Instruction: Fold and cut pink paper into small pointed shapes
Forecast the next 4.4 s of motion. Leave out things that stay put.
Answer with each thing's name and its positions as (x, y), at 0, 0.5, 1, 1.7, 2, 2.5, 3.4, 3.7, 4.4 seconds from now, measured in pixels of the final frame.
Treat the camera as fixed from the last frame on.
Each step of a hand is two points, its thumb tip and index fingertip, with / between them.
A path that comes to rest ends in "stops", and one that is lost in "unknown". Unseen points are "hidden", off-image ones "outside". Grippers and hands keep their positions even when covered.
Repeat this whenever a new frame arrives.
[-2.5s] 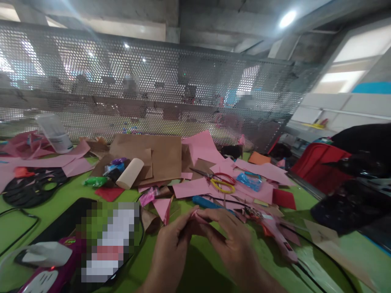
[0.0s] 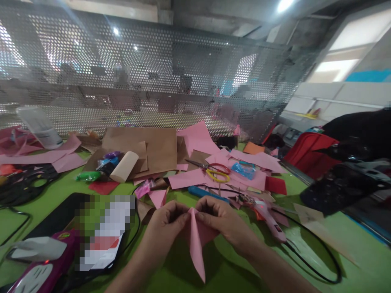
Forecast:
folded pink paper triangle: (197, 241) (198, 239) (184, 215) (181, 215) (184, 217) (187, 219) (185, 220) (184, 222) (193, 222)
left hand: (192, 213)/(193, 216) (194, 211)/(194, 217) (177, 196)/(175, 201) (176, 197)/(170, 200) (178, 200)/(174, 203) (184, 203)/(180, 207) (181, 204)/(179, 208) (182, 205)/(182, 209) (187, 218)/(183, 227)
right hand: (193, 212)/(196, 214) (193, 211)/(198, 211) (201, 210)/(206, 215) (207, 202)/(207, 200) (207, 212)/(197, 192) (194, 209)/(197, 212) (193, 215)/(195, 212) (195, 212)/(196, 217) (194, 210)/(197, 217)

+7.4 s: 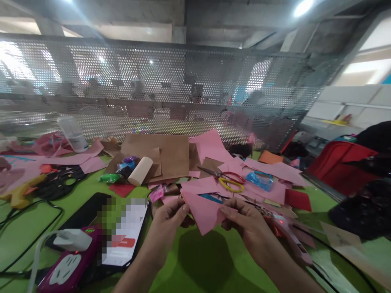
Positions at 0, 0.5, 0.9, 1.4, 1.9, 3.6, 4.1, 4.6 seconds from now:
folded pink paper triangle: (203, 212) (199, 221) (200, 221) (217, 247) (204, 225) (189, 225) (188, 227) (189, 230)
scissors with red and yellow handles: (224, 178) (224, 178) (224, 178) (224, 178) (224, 178) (224, 230) (210, 246) (209, 245)
left hand: (193, 203)/(195, 202) (193, 207)/(187, 220) (196, 210)/(193, 223) (209, 229)/(203, 243) (197, 212)/(193, 227) (181, 197)/(184, 204) (179, 197)/(180, 208) (180, 197)/(184, 208)
right hand: (220, 206)/(224, 212) (207, 223)/(209, 221) (205, 222)/(215, 230) (213, 213)/(215, 219) (201, 227)/(213, 234) (223, 237)/(209, 209) (208, 251)/(197, 217) unknown

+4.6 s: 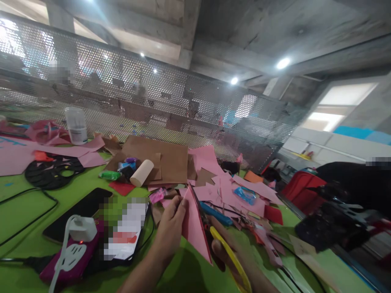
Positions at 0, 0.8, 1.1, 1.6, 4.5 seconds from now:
folded pink paper triangle: (195, 225) (197, 226) (196, 225) (196, 227) (191, 215)

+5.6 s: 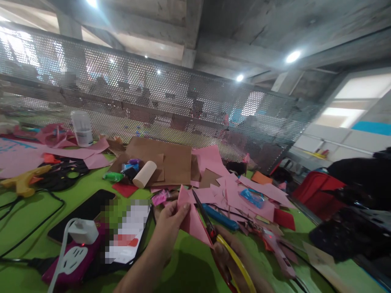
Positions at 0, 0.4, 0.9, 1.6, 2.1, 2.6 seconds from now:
scissors with red and yellow handles: (218, 238) (220, 222) (224, 219) (226, 222) (228, 223) (231, 223)
left hand: (193, 202)/(191, 204) (190, 202)/(190, 200) (198, 210)/(194, 212) (201, 210)/(194, 219) (191, 202)/(191, 214) (198, 209)/(193, 217)
right hand: (213, 240)/(205, 246) (201, 230)/(208, 214) (205, 228)/(212, 212) (207, 229)/(213, 215) (208, 229)/(214, 215) (211, 231)/(216, 213)

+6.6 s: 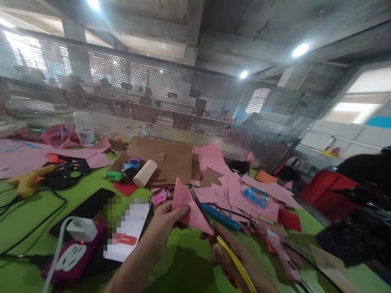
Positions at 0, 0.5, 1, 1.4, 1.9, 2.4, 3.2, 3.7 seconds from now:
folded pink paper triangle: (189, 209) (187, 208) (188, 209) (187, 207) (187, 208) (188, 208) (185, 204) (200, 220)
scissors with red and yellow handles: (218, 239) (218, 243) (218, 242) (218, 242) (217, 241) (220, 236) (216, 187) (220, 190)
left hand: (192, 206)/(188, 210) (191, 206)/(188, 209) (189, 205)/(187, 208) (190, 205)/(186, 209) (190, 206)/(187, 208) (191, 205)/(186, 209) (185, 201)/(182, 211) (195, 216)/(189, 225)
right hand: (211, 241)/(201, 232) (209, 246)/(203, 247) (210, 244)/(204, 246) (211, 244)/(204, 248) (208, 243)/(204, 249) (209, 235)/(208, 245) (219, 193)/(209, 182) (204, 226)/(200, 219)

